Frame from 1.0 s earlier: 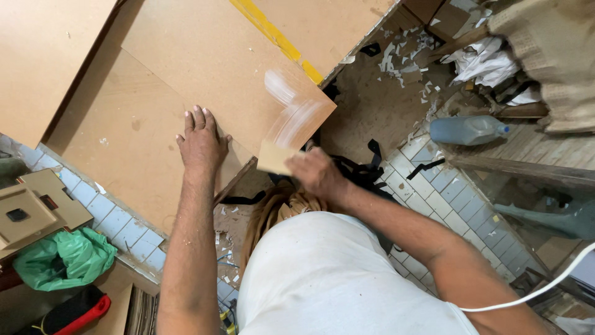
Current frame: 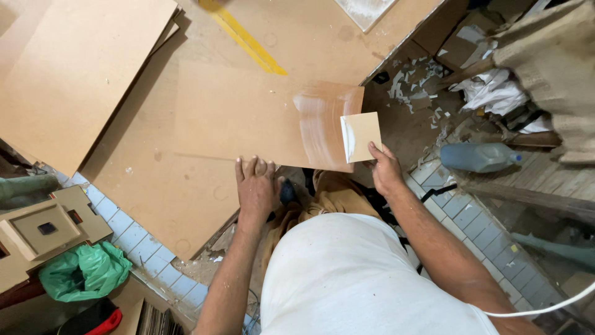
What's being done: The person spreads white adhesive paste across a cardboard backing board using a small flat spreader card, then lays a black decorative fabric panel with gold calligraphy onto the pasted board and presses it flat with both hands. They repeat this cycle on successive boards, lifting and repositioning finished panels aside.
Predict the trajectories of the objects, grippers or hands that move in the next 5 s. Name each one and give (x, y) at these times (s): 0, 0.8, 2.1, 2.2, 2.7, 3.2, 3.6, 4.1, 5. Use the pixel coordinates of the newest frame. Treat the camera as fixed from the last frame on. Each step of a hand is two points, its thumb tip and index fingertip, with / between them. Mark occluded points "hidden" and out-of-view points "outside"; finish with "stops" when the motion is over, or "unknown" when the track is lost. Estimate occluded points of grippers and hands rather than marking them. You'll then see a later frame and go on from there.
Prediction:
rectangular cardboard backing board: (268, 115) (271, 118) (267, 121) (263, 127) (263, 128) (263, 129) (259, 130) (247, 137) (229, 129)
small flat spreader card: (362, 137) (327, 48) (250, 213) (253, 184) (303, 72) (239, 168) (243, 230) (280, 186) (291, 202)
left hand: (278, 177)/(265, 160) (227, 195)/(205, 198) (229, 194)/(190, 166) (228, 194)/(189, 165) (211, 188)/(187, 163) (210, 188)/(190, 163) (208, 187)/(186, 163) (217, 203)/(194, 192) (243, 187)/(218, 164)
right hand: (370, 142)/(364, 136) (341, 50)/(333, 51) (266, 217)/(261, 213) (269, 196)/(264, 190) (305, 76)/(312, 75) (249, 176)/(252, 172) (261, 228)/(255, 223) (292, 192)/(287, 189) (311, 203)/(299, 198)

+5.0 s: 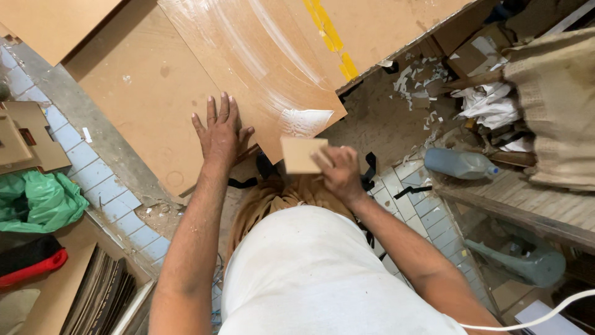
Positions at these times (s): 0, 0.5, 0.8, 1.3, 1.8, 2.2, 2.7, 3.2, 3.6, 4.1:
rectangular cardboard backing board: (253, 61) (251, 60) (252, 59) (307, 85) (287, 68) (286, 70) (283, 64) (282, 65) (282, 66) (284, 70)
small flat spreader card: (304, 155) (288, 122) (270, 176) (399, 89) (365, 43) (356, 57) (328, 54) (294, 144) (314, 109) (354, 89)
left hand: (252, 130)/(232, 98) (231, 124)/(232, 97) (227, 127)/(231, 96) (287, 114)/(248, 90) (269, 150)/(211, 125) (269, 149)/(211, 121) (264, 148)/(209, 123) (261, 148)/(205, 126) (263, 149)/(207, 127) (265, 148)/(212, 123)
right hand: (324, 161)/(314, 152) (301, 130)/(297, 127) (291, 178)/(284, 172) (405, 98)/(398, 95) (381, 54)/(383, 49) (381, 67)/(372, 56) (345, 69)/(340, 64) (315, 129)/(301, 127) (334, 109)/(320, 103) (382, 74)/(376, 69)

